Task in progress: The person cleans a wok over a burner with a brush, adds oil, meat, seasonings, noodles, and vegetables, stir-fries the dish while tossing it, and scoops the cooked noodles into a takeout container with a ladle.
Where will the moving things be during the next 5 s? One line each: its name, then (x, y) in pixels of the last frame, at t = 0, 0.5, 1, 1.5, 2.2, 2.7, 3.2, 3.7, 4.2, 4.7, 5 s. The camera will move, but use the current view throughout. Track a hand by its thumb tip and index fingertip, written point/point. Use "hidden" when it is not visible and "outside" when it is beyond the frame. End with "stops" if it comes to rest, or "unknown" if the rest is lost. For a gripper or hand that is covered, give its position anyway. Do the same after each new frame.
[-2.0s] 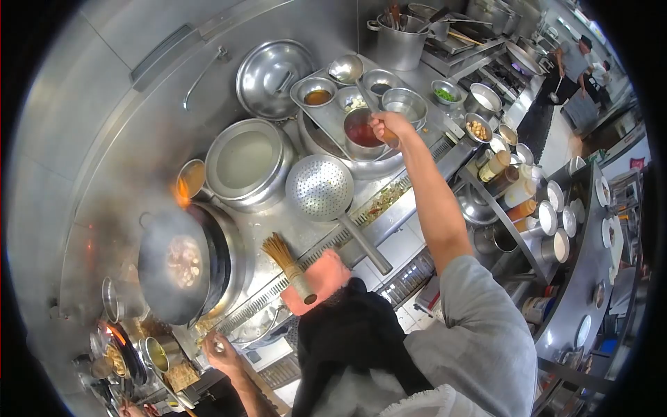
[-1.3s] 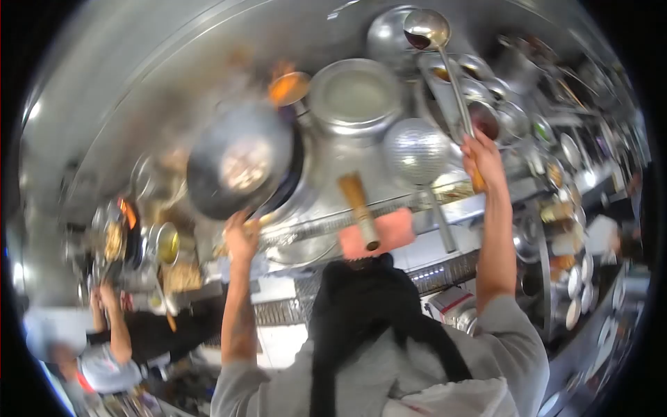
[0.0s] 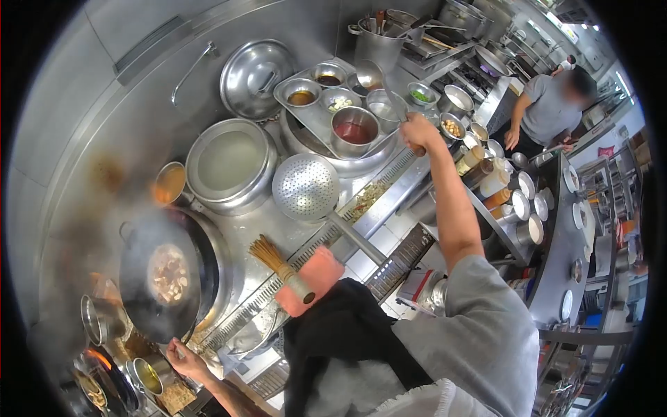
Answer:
long steel ladle with wooden handle: (390, 97) (400, 89) (379, 95) (165, 283) (178, 340) (290, 250) (443, 172) (462, 115) (464, 115) (470, 119) (469, 119)
left hand: (175, 340)/(177, 342) (168, 334)/(169, 335) (176, 335)/(173, 336) (190, 336)/(187, 337) (188, 341)/(186, 339) (315, 294)/(317, 291) (436, 211)/(434, 217) (461, 137)/(459, 139) (469, 139)/(466, 140) (475, 143)/(474, 144) (475, 144)/(474, 145)
right hand: (405, 125)/(403, 128) (420, 107)/(424, 110) (414, 126)/(413, 117) (207, 301)/(195, 281) (226, 369)/(226, 358) (335, 327)/(334, 320) (520, 228)/(517, 223) (528, 177)/(526, 179) (515, 161)/(514, 163) stops

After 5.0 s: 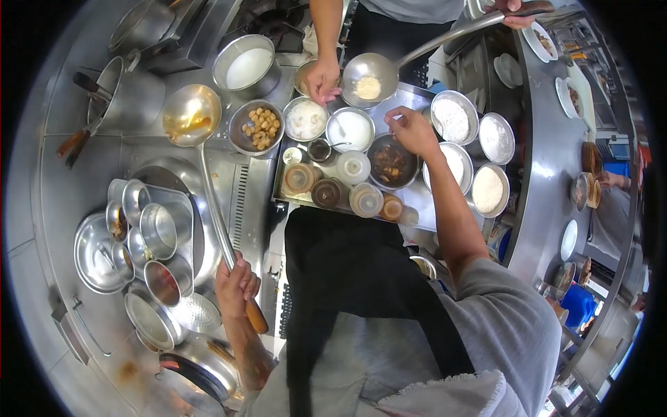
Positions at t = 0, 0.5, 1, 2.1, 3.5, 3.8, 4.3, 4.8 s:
long steel ladle with wooden handle: (212, 200) (215, 203) (218, 197) (210, 196) (207, 187) (206, 191) (228, 211) (225, 214)
small metal seasoning spoon: (340, 145) (340, 145) (340, 145) (329, 114) (324, 69) (329, 68) (311, 106) (308, 120)
left hand: (240, 260)/(242, 258) (243, 262)/(244, 262) (246, 261)/(247, 262) (239, 256)/(239, 260) (219, 262)/(223, 263) (223, 261)/(226, 261) (237, 278)/(238, 282) (237, 279)/(237, 280)
right hand: (390, 121)/(391, 119) (402, 120)/(406, 123) (356, 140)/(353, 138) (338, 119)/(337, 114) (338, 68)/(340, 67) (353, 61)/(347, 65) (329, 98)/(331, 97) (322, 111)/(332, 102)

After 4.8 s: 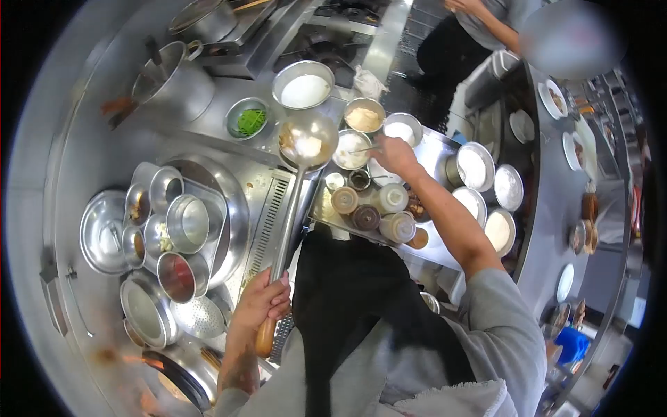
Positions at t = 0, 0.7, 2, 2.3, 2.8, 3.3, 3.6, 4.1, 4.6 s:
long steel ladle with wooden handle: (290, 214) (506, 217) outside outside outside outside outside outside outside
tan sauce squeeze bottle: (343, 201) (344, 204) outside outside outside outside outside outside outside
left hand: (288, 277)/(288, 278) (356, 222)/(350, 192) outside outside outside outside outside outside outside
right hand: (374, 145)/(382, 139) (475, 310)/(480, 283) outside outside outside outside outside outside outside

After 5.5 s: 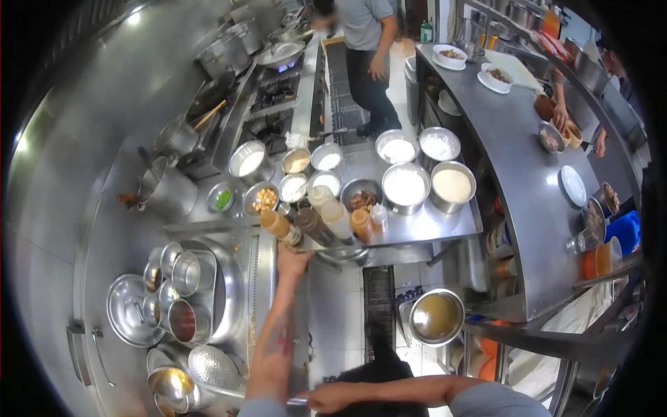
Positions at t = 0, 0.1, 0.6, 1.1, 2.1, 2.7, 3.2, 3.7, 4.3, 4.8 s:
long steel ladle with wooden handle: (229, 393) (193, 400) outside outside outside outside hidden hidden hidden hidden
dark sauce squeeze bottle: (314, 226) (308, 224) outside outside hidden outside (307, 225) hidden hidden hidden
left hand: (311, 247)/(293, 240) (319, 233)/(299, 216) outside outside unknown
right hand: (312, 409)/(295, 397) (312, 416)/(294, 404) outside outside outside outside (370, 375)/(362, 363) outside unknown

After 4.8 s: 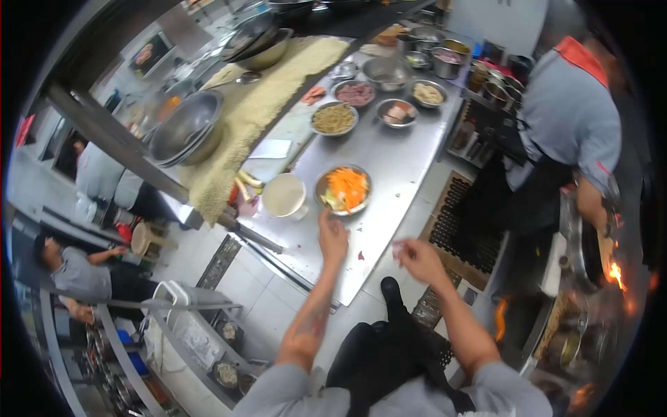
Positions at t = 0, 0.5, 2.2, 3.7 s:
steel bowl for noodles: (335, 119) (333, 119) outside (497, 339)
steel bowl of carrots and cabbage: (344, 190) (334, 221) (336, 246) (336, 246)
portion of yellow noodles: (335, 119) (333, 119) outside outside
left hand: (346, 223)/(339, 214) (340, 246)/(344, 248) outside (479, 336)/(477, 339)
right hand: (398, 253)/(397, 244) (345, 123)/(342, 127) outside outside

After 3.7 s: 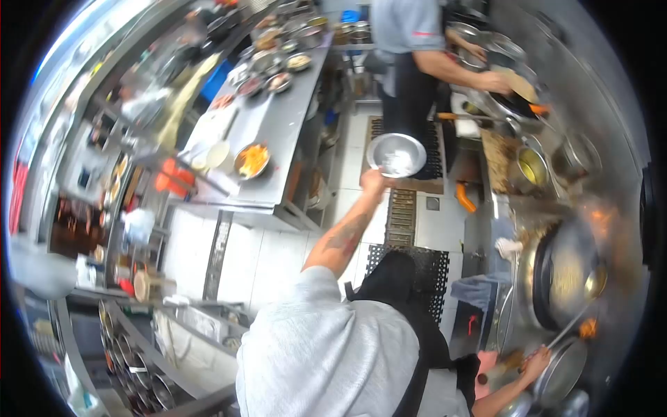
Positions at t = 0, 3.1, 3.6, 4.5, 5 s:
long steel ladle with wooden handle: (571, 325) (587, 339) (574, 329) (566, 308) (581, 300)
white cloth: (509, 247) hidden (515, 249) (545, 270) (542, 273)
portion of yellow noodles: (567, 275) (567, 275) (567, 275) (581, 270) (592, 265)
left hand: (382, 165)/(386, 171) (509, 296)/(506, 288) (518, 260)/(514, 246) (558, 268)/(557, 271) (554, 274)/(552, 279)
right hand: (545, 345)/(541, 348) (556, 341)/(561, 334) (557, 342)/(561, 343) (542, 351)/(558, 338) (560, 336)/(570, 328)

